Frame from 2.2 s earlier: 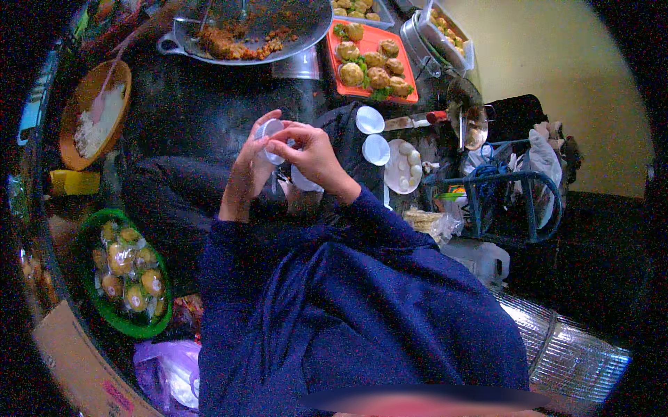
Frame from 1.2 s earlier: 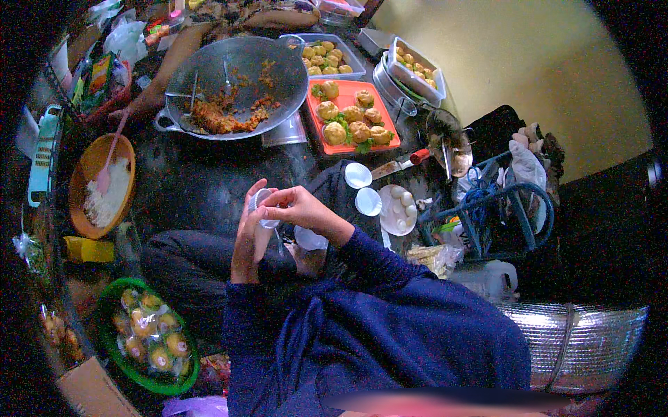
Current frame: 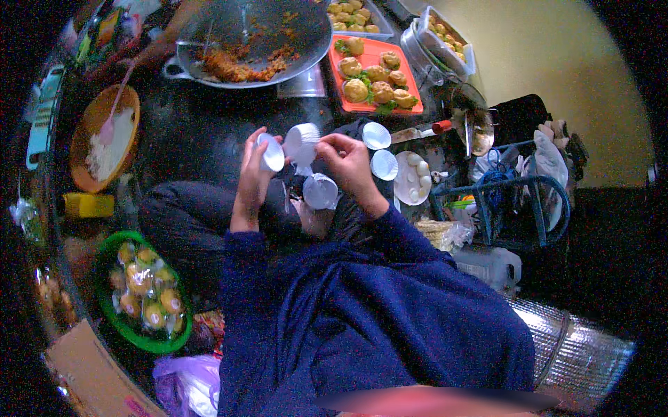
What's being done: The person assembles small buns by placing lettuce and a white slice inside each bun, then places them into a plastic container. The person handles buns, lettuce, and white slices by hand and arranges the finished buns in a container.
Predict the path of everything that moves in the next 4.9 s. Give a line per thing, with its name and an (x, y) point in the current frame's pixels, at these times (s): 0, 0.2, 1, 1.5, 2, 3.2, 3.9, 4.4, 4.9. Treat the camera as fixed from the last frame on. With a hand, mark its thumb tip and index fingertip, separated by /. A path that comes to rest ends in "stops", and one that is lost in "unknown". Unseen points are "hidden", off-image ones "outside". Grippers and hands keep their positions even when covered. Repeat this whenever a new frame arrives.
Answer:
white paper cupcake liner: (384, 165) (384, 165) (384, 165) (384, 165) (402, 142) hidden (420, 101) stops
white paper cupcake liner: (302, 143) (328, 147) (389, 179) (369, 195) (360, 193) (359, 174) (344, 162) (359, 171) (393, 165)
small stack of white paper liners: (270, 152) (278, 147) (311, 186) (311, 186) (311, 186) hidden hidden hidden hidden
small bun with lettuce and filling: (353, 46) (353, 46) (353, 46) (353, 46) (353, 46) (353, 46) (355, 41) (429, 67) (362, 194)
left hand: (267, 142)/(267, 130) (284, 131)/(279, 123) (354, 199)/(355, 172) (347, 204)/(351, 176) (343, 185)/(347, 179) (339, 171)/(343, 171) (327, 165)/(331, 163) (343, 177)/(348, 159) (368, 210)/(368, 168)
right hand: (317, 145)/(314, 147) (343, 146)/(342, 148) (392, 197)/(397, 194) (403, 164)/(412, 152) (415, 134)/(415, 135) (377, 47)/(380, 47) (353, 30)/(350, 38) (434, 63)/(420, 58) (361, 182)/(351, 178)

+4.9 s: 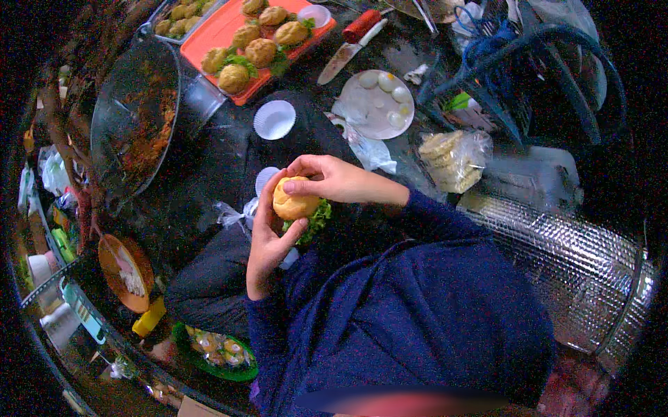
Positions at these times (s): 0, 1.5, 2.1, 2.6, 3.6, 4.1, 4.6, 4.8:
small bun with lettuce and filling: (296, 199) (275, 180) (271, 179) (260, 175) (232, 183) (236, 179) (244, 165) (252, 149)
left hand: (306, 220)/(281, 170) (282, 186)/(266, 160) (276, 185)/(261, 159) (255, 180)/(251, 156) (230, 184)/(222, 167) (217, 185)/(223, 166) (234, 168)/(226, 149) (231, 156)/(223, 136)
right hand: (285, 189)/(284, 180) (392, 127)/(399, 115) (394, 126)/(400, 117) (378, 120)/(385, 112) (239, 175)/(237, 161) (257, 173)/(243, 150) (246, 167)/(247, 151) (250, 149)/(252, 136)

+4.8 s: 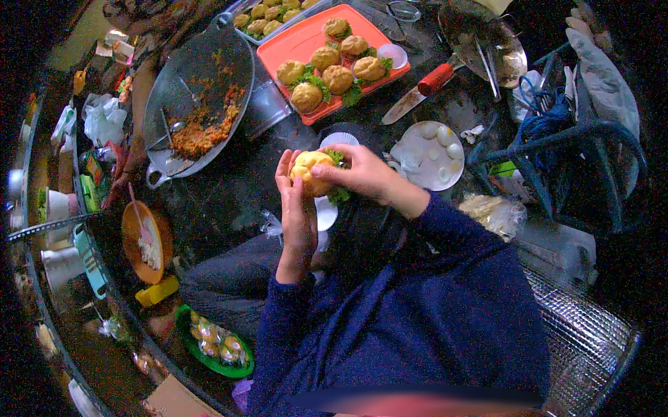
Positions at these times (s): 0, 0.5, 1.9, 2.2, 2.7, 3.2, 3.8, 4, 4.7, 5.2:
small bun with lettuce and filling: (313, 172) (397, 46) (391, 54) stops
left hand: (294, 175)/(288, 151) (254, 218)/(249, 197) (285, 221)/(281, 202) (316, 205)/(310, 186) (313, 204)/(308, 199) (310, 199)/(304, 197) (313, 204)/(307, 202) (314, 205)/(307, 202) (319, 206)/(312, 195) (324, 210)/(317, 196)
right hand: (313, 172)/(314, 159) (396, 36)/(394, 44) (403, 18)/(401, 16) (429, 105)/(422, 95) (463, 164)/(466, 160) (442, 169)/(447, 163) (439, 177)/(441, 162) (440, 177)/(440, 163) (439, 181)/(444, 171) (439, 176)/(449, 169)

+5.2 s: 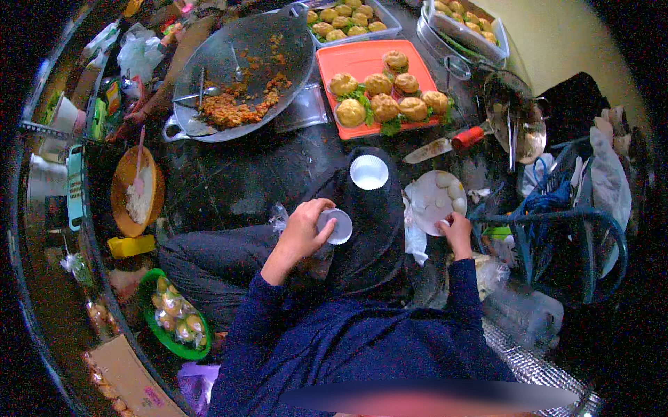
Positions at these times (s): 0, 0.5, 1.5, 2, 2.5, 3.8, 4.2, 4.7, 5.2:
clear plastic container of buns: (347, 21) (347, 21) (347, 21) (347, 21) (344, 19) outside (196, 230) (218, 286) (216, 299)
small bun with lettuce: (377, 28) (377, 28) (377, 28) (377, 28) (377, 25) outside (260, 154) (217, 236) (198, 250)
left hand: (334, 221)/(330, 206) (335, 222)/(332, 203) (332, 216)/(330, 197) (301, 192)/(298, 178) (282, 185)/(279, 178) (237, 228)/(232, 215) (137, 337)/(134, 303) (172, 340)/(163, 330) (162, 330)/(144, 321)
right hand: (437, 223)/(447, 219) (436, 216)/(447, 217) (436, 221)/(448, 221) (387, 20)/(388, 25) (370, 28)/(371, 28) (429, 2)/(427, 0) (306, 182)/(296, 192) (248, 262)/(235, 243) (242, 275)/(242, 241)

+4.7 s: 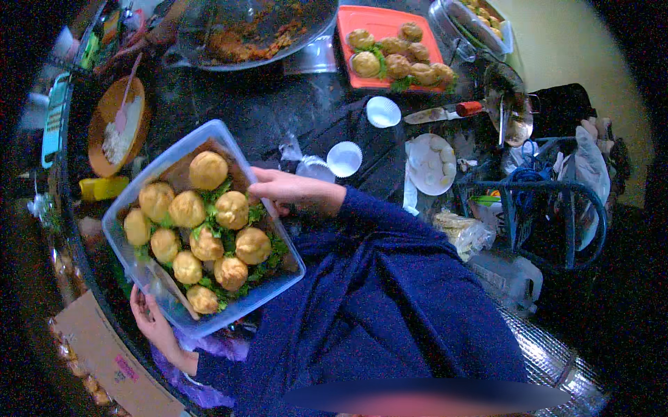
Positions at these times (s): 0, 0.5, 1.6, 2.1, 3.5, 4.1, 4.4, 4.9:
white egg slice: hidden hidden (439, 175) (438, 175) (416, 186) stops
clear plastic container of buns: (202, 227) (202, 240) (182, 223) stops
pack of clear plastic bags: (311, 57) (311, 57) (311, 57) (311, 57) (315, 63) (310, 81) (304, 105) (305, 101)
small bun with lettuce: (208, 170) (187, 182) stops
left hand: (145, 295)/(135, 285) (135, 281)/(115, 272) (196, 242)/(190, 225) (196, 192)/(174, 166) (310, 84)/(308, 69) (310, 97)/(308, 85) (303, 92)/(297, 81) (314, 86)/(314, 75)
right hand: (246, 195)/(230, 176) (240, 207)/(240, 172) (427, 178)/(436, 171) (426, 177)/(434, 171) (410, 188)/(416, 182) stops

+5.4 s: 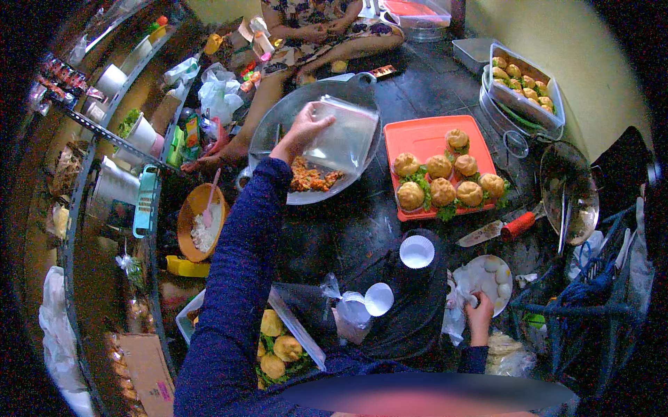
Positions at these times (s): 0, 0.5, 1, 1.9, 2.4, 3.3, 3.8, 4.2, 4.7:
white egg slice: (473, 300) (473, 301) (473, 304) (473, 298) (477, 293) (491, 286) (495, 280) (492, 287) (492, 287)
pack of clear plastic bags: (342, 136) (353, 128) (407, 93) (425, 107) stops
left hand: (334, 119)/(330, 109) (343, 112)/(343, 110) (373, 78)/(387, 78) (235, 305)/(234, 289) (228, 323)/(224, 308) (234, 314)/(231, 301) (258, 307)/(242, 280) (262, 299)/(251, 275) (248, 299)/(245, 281)
right hand: (469, 303)/(474, 296) (469, 304)/(475, 297) (467, 306)/(474, 299) (467, 300)/(474, 294) (472, 295)/(480, 287) (486, 285)/(489, 280) (492, 279)/(494, 274) (487, 288)/(490, 281) (487, 287)/(491, 280)

